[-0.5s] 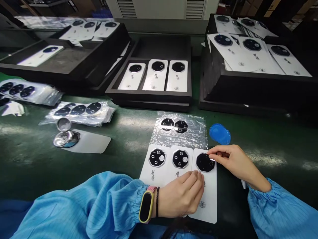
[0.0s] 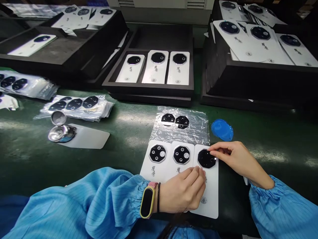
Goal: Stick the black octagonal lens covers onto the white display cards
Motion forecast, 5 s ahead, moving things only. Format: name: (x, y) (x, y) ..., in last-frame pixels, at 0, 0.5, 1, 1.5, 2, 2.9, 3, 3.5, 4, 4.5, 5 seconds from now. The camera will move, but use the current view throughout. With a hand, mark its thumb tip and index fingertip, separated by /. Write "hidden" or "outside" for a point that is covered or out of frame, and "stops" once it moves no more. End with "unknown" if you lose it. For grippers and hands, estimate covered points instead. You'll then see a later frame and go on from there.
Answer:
black octagonal lens cover: (207, 159) (206, 159) (206, 159) (206, 158) (206, 159) (206, 159) (208, 160) (216, 170) (214, 166) stops
white display card: (208, 181) (208, 181) (208, 181) (208, 181) (208, 181) (207, 182) (207, 182) (213, 194) (214, 194) (215, 194) (211, 193)
left hand: (201, 186)/(206, 173) (200, 186)/(203, 175) (201, 185)/(203, 174) (202, 185)/(203, 174) (201, 183)/(204, 175) (201, 182)/(204, 174) (200, 181)/(205, 174) (207, 170)/(207, 177) (210, 166)/(210, 172) stops
right hand: (210, 150)/(206, 154) (210, 149)/(205, 152) (210, 147)/(207, 153) (217, 151)/(207, 154) (221, 154)/(208, 158) (219, 150)/(212, 152) (218, 149)/(216, 153) (224, 152)/(225, 159) (226, 160)/(219, 175) (224, 167)/(207, 164) (219, 172)/(203, 157)

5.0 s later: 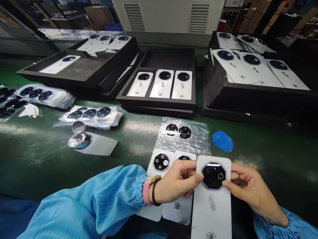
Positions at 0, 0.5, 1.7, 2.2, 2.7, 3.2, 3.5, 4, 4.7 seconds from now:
black octagonal lens cover: (214, 176) (212, 165) (202, 164) stops
black octagonal lens cover: (185, 132) (185, 132) (182, 131) (182, 131) (185, 136) (181, 163) (182, 159) (182, 164) (181, 164)
white display card: (212, 202) (211, 193) (212, 190) stops
left hand: (211, 174)/(204, 183) (197, 153)/(192, 168) (183, 213)/(193, 202) (183, 214)/(192, 201) (177, 195)/(184, 193) (176, 157)/(170, 161) (176, 154)/(172, 161) (172, 192)/(179, 182) (172, 190)/(180, 179)
right hand: (219, 181)/(205, 167) (217, 173)/(209, 150) (181, 136)/(177, 129) (181, 137)/(178, 128) (184, 141)/(177, 129) (188, 167)/(171, 142) (188, 152)/(189, 153) (184, 156)/(182, 156) (183, 156)/(180, 159)

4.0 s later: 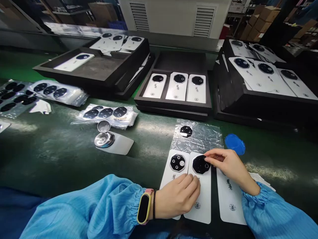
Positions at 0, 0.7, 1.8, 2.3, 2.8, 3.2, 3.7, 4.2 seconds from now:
black octagonal lens cover: (201, 165) (200, 165) (200, 165) (199, 165) (200, 165) (200, 165) (202, 167) (209, 174)
white display card: (200, 187) (200, 187) (200, 187) (200, 187) (200, 187) (200, 187) (201, 187) (209, 199)
left hand: (195, 191)/(200, 182) (194, 189)/(199, 179) (196, 190)/(196, 181) (195, 191)/(197, 182) (193, 188)/(197, 182) (194, 191)/(199, 180) (194, 189)/(202, 180) (207, 178)/(204, 187)
right hand: (204, 157)/(201, 158) (202, 157)/(199, 160) (202, 153)/(198, 160) (205, 158)/(196, 161) (214, 160)/(200, 161) (218, 160)/(205, 159) (214, 158)/(212, 160) (216, 163)/(214, 157)

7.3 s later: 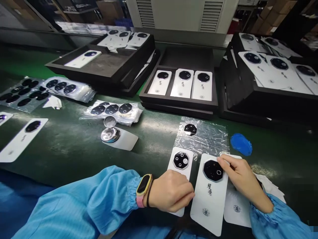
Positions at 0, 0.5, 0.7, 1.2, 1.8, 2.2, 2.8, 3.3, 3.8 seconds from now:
black octagonal lens cover: (213, 171) (204, 167) stops
black octagonal lens cover: (190, 129) (190, 129) (189, 130) (189, 129) (190, 143) (182, 154) (183, 161) stops
left hand: (193, 192)/(189, 198) (191, 218)/(203, 205) (191, 216)/(203, 204) (191, 216)/(202, 203) (180, 161)/(178, 162) (177, 152)/(171, 156) (173, 181)/(175, 180) (172, 178)/(174, 176) (173, 177)/(176, 174)
right hand: (217, 154)/(225, 170) (199, 138)/(195, 133) (187, 134)/(185, 127) (187, 134)/(186, 125) (190, 148)/(180, 129) (186, 155)/(180, 140) (185, 153)/(185, 156) (183, 154)/(182, 158) (183, 153)/(181, 157)

